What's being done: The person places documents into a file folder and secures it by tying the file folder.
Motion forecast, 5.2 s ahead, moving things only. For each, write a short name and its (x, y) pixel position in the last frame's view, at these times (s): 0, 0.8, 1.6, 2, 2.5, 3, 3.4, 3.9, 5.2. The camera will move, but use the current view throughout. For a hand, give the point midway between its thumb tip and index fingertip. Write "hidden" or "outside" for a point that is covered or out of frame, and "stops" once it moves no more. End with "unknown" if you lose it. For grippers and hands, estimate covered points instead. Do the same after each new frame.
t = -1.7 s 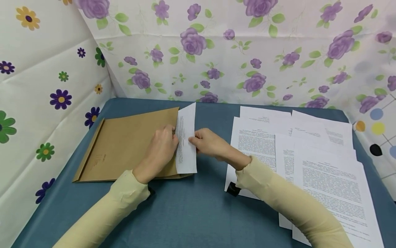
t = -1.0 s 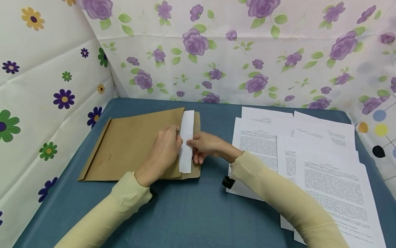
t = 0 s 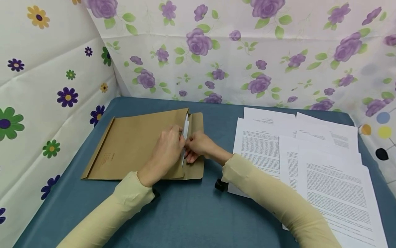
right hand: (182, 148) (188, 144) (246, 146) (277, 140) (303, 142) (320, 153) (321, 159) (321, 160) (331, 159)

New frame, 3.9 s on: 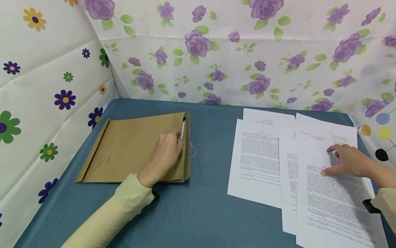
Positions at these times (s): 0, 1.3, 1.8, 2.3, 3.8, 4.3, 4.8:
printed white sheet: (337, 204) (337, 201) (338, 200) (340, 198) (257, 116) (250, 125) (241, 145)
right hand: (321, 161) (331, 160) unknown

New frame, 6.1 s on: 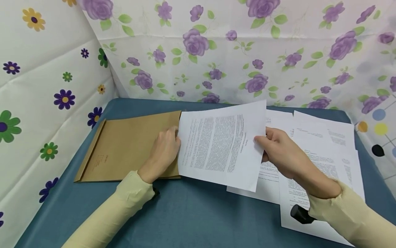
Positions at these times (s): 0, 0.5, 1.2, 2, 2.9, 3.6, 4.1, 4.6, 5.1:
brown kraft file folder: (133, 147) (133, 147) (134, 146) (136, 147) (135, 147) (138, 149) (137, 150) (141, 150) (142, 151)
printed white sheet: (218, 143) (215, 142) (196, 141) (193, 142) (190, 144) (190, 147) (191, 150) stops
left hand: (176, 133) (179, 134) (176, 132) (179, 135) (177, 136) (181, 138) (180, 139) (183, 140) (184, 140)
right hand: (246, 134) (239, 133) (220, 134) (220, 137) (208, 139) (192, 140) (199, 149) (194, 149) (198, 148)

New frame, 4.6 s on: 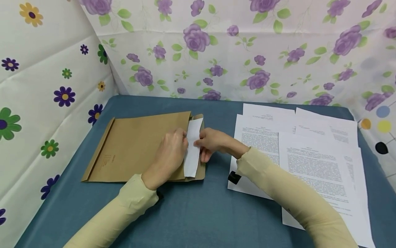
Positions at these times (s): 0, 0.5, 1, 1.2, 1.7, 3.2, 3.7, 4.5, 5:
right hand: (195, 146) (198, 146) (191, 146) (187, 146) (187, 149) (270, 136) (298, 146) (297, 147) (301, 148)

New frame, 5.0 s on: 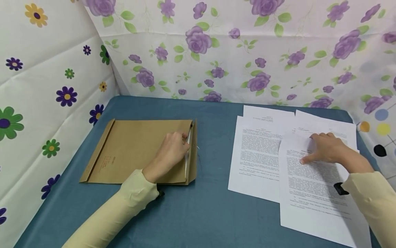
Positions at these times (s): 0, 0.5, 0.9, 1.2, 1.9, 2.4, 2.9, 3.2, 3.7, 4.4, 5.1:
printed white sheet: (316, 180) (316, 180) (317, 177) (322, 168) (312, 136) (282, 115) (254, 110) (246, 114) (239, 129) (230, 142) (207, 145)
right hand: (301, 150) (312, 144) (330, 142) (346, 138) (351, 111) (320, 102) (289, 103) (281, 106) (273, 116) (263, 126) (231, 134)

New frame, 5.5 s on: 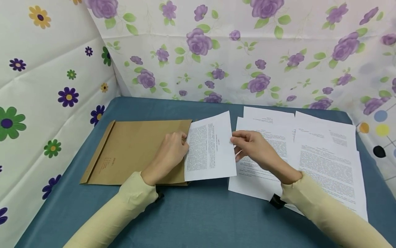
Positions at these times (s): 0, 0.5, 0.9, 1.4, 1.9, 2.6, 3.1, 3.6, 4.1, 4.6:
printed white sheet: (199, 147) (196, 149) (194, 150) (193, 153) (194, 155) (192, 154) (191, 154) (190, 153) (189, 155) (188, 156)
right hand: (226, 139) (218, 146) (207, 148) (197, 146) (201, 159) (194, 159) (187, 160) (184, 158) (189, 163) (214, 152)

